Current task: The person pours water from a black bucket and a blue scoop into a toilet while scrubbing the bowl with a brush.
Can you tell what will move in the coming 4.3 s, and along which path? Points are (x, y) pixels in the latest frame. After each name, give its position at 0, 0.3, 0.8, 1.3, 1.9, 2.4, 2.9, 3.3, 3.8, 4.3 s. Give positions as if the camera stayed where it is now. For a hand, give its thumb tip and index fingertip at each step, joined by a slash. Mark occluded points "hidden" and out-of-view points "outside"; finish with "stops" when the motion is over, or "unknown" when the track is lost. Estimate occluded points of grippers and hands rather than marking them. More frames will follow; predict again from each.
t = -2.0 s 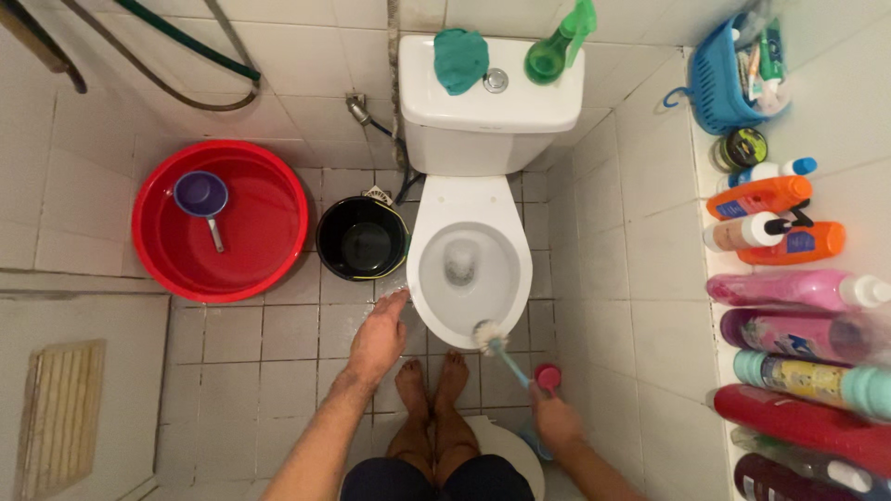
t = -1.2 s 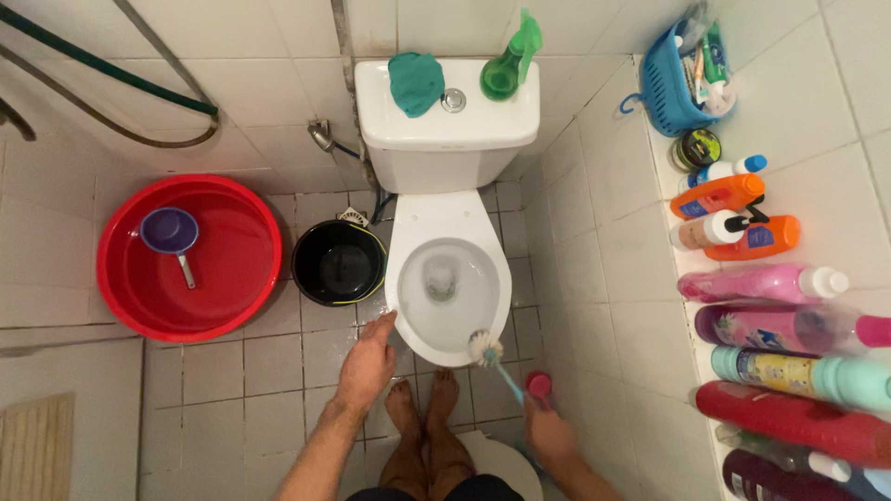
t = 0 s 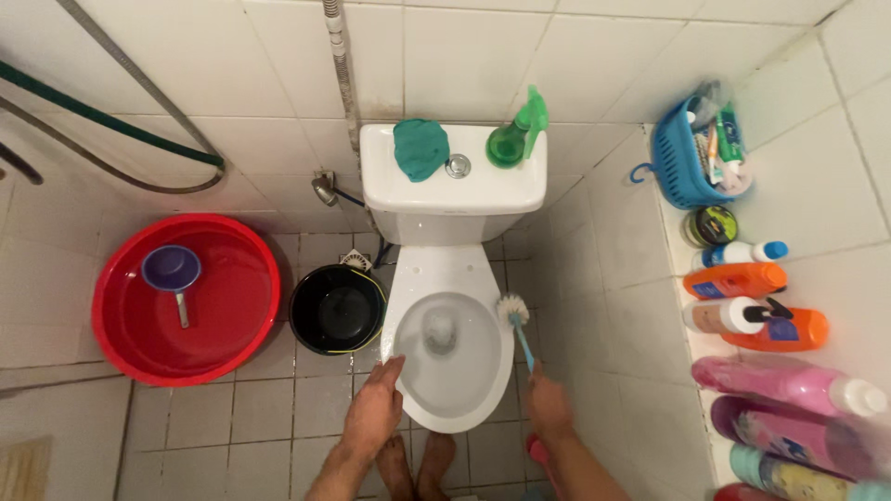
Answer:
toilet brush with light blue handle and white bristles: (522, 338) (468, 310) (458, 303) (431, 280) (489, 281) (523, 340) (519, 333) (518, 325) (463, 331) (425, 322)
left hand: (392, 392)/(400, 355) (387, 385)/(394, 350) (384, 375)/(389, 341) (386, 377)/(389, 339) (393, 380)/(395, 342) (400, 377)/(402, 341) (403, 385)/(408, 348) (395, 386)/(402, 348) (342, 373)/(353, 336) (309, 368)/(319, 333)
right hand: (531, 381)/(536, 365) (482, 348)/(486, 332) (483, 342)/(483, 322) (453, 319)/(454, 301) (500, 322)/(503, 301) (538, 390)/(545, 371) (535, 377)/(539, 360) (527, 364)/(528, 355) (467, 352)/(466, 367) (421, 344)/(420, 348)

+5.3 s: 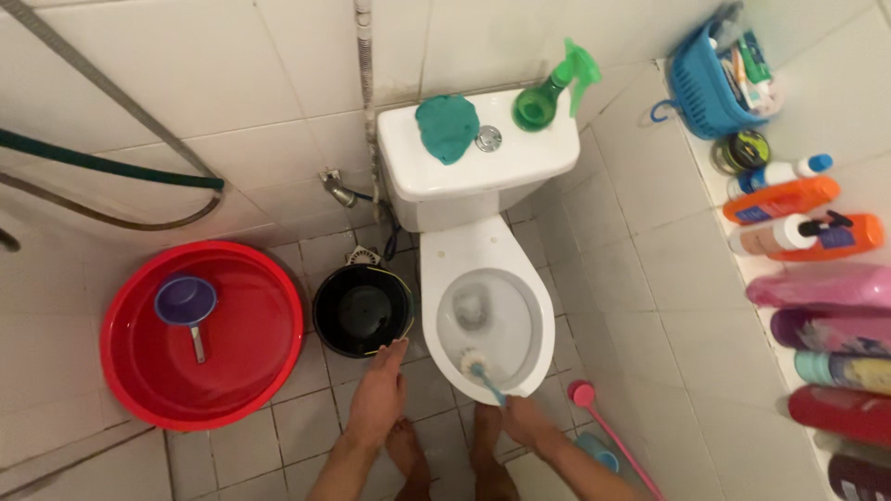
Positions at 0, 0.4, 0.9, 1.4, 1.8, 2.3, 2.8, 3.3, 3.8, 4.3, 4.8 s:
toilet brush with light blue handle and white bristles: (489, 381) (498, 390) (536, 371) (505, 297) (473, 346) (469, 335) (532, 308) (462, 335) (462, 314) (467, 331) (472, 328)
left hand: (397, 376)/(402, 339) (400, 379)/(409, 340) (413, 380)/(422, 343) (419, 365)/(427, 331) (424, 351)/(429, 318) (431, 342)/(435, 308) (423, 329)/(432, 296) (404, 304)/(419, 277) (397, 316)/(415, 292) (400, 315)/(421, 293) (393, 312)/(414, 290)
right hand: (501, 412)/(506, 407) (508, 416)/(511, 415) (555, 401)/(556, 396) (511, 313)/(512, 320) (491, 371)/(490, 375) (475, 352)/(481, 357) (538, 332)/(535, 336) (466, 354)/(462, 354) (470, 339)/(471, 335) (468, 361)/(468, 358) (471, 346)/(469, 349)

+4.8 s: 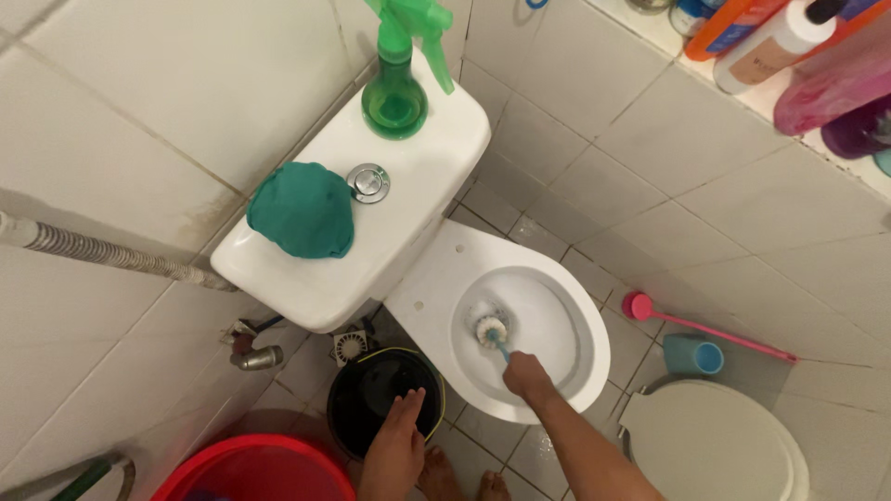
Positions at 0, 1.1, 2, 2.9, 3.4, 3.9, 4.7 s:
toilet brush with light blue handle and white bristles: (501, 347) (508, 360) (558, 406) (568, 419) (562, 406) (495, 375) (493, 323)
left hand: (415, 434)/(418, 389) (428, 431)/(434, 389) (458, 464)/(461, 416) outside/(479, 452) outside/(471, 452) (450, 453)/(455, 403) (431, 311)/(458, 264)
right hand: (513, 367)/(513, 370) (534, 389)/(528, 385) (599, 441)/(590, 430) (612, 455)/(601, 436) (592, 445)/(591, 435) (518, 415)/(516, 412) (488, 340)/(489, 354)

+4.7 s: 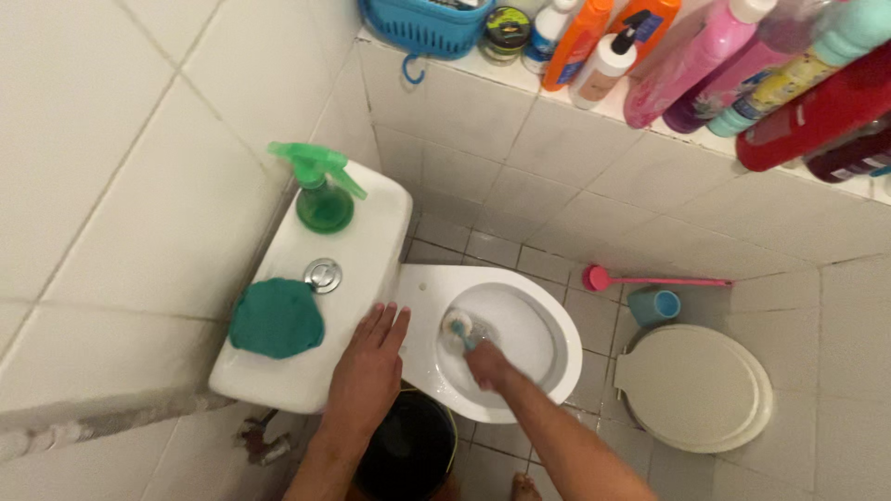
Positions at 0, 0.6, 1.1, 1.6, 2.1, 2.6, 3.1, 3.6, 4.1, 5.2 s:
toilet brush with light blue handle and white bristles: (465, 338) (547, 370) (482, 321) (510, 384) (526, 376) (511, 395) (539, 380) (535, 398) (530, 390) (492, 404)
left hand: (392, 358)/(402, 312) (406, 361)/(416, 320) (411, 388)/(420, 349) (408, 401)/(415, 361) (413, 419)/(419, 380) (430, 450)/(433, 408) (445, 484)/(446, 439) outside/(459, 463) (461, 481)/(460, 437) (451, 397)/(458, 359)
right hand: (466, 355)/(470, 367) (569, 395)/(564, 405) (488, 343)/(482, 345) (527, 417)/(524, 408) (544, 415)/(539, 398) (548, 424)/(541, 411) (562, 423)/(558, 404) (567, 428)/(559, 411) (566, 420)/(555, 400) (522, 443)/(514, 421)

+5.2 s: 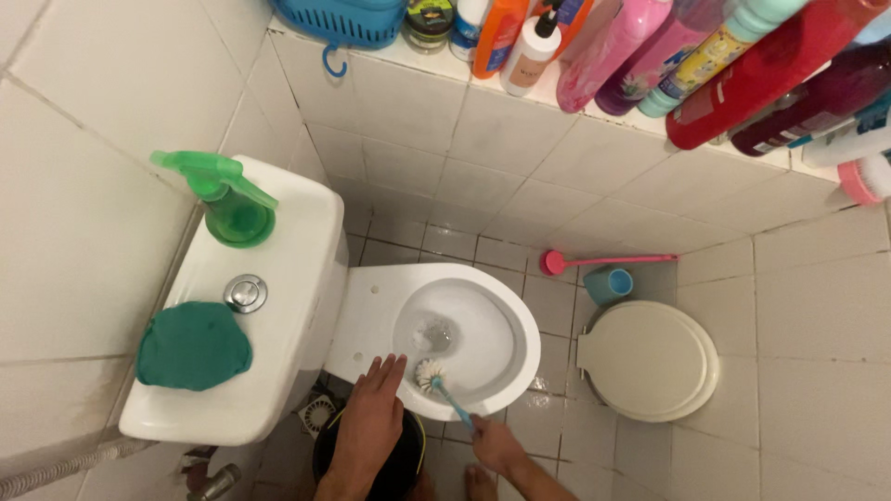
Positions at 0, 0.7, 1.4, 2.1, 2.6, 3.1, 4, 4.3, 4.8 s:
toilet brush with light blue handle and white bristles: (448, 397) (498, 350) (487, 332) (442, 382) (426, 373) (442, 334) (402, 338) (433, 310) (430, 306)
left hand: (393, 396)/(399, 357) (395, 405)/(398, 365) (396, 405)/(396, 367) (391, 413)/(391, 372) (382, 428)/(379, 386) (374, 444)/(370, 401) (376, 460)/(368, 418) (379, 469)/(367, 426) (380, 483)/(363, 440)
right hand: (479, 432)/(471, 411) (528, 396)/(520, 366) (521, 372)/(513, 346) (478, 431)/(474, 401) (446, 401)/(450, 399) (476, 387)/(471, 391) (449, 381)/(441, 353) (465, 361)/(460, 332) (463, 354)/(458, 324)

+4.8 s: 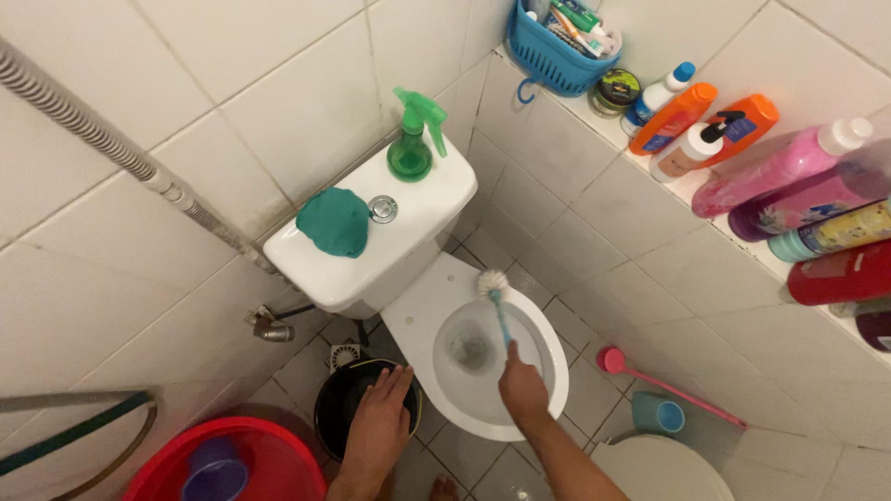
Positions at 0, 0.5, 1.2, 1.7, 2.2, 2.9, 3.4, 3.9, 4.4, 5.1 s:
toilet brush with light blue handle and white bristles: (501, 315) (460, 326) (476, 400) (461, 409) (389, 473) (286, 437) (292, 408) (301, 397) (307, 391) (318, 389)
blue water scoop: (216, 475) (216, 475) (216, 475) (216, 475) (216, 475) (216, 475) (216, 475) (216, 475) (232, 465) (244, 473)
left hand: (401, 408)/(407, 370) (395, 425)/(397, 384) (342, 481)/(341, 438) outside outside outside outside (247, 475)/(230, 476) (266, 484)/(263, 483) (283, 473)/(292, 484)
right hand: (507, 366)/(514, 342) (488, 381)/(481, 350) (496, 445)/(504, 437) (484, 448)/(496, 436) outside/(423, 476) (308, 446)/(309, 428) (308, 412)/(308, 397) (317, 401)/(318, 388) (326, 397)/(327, 383) (336, 393)/(337, 379)

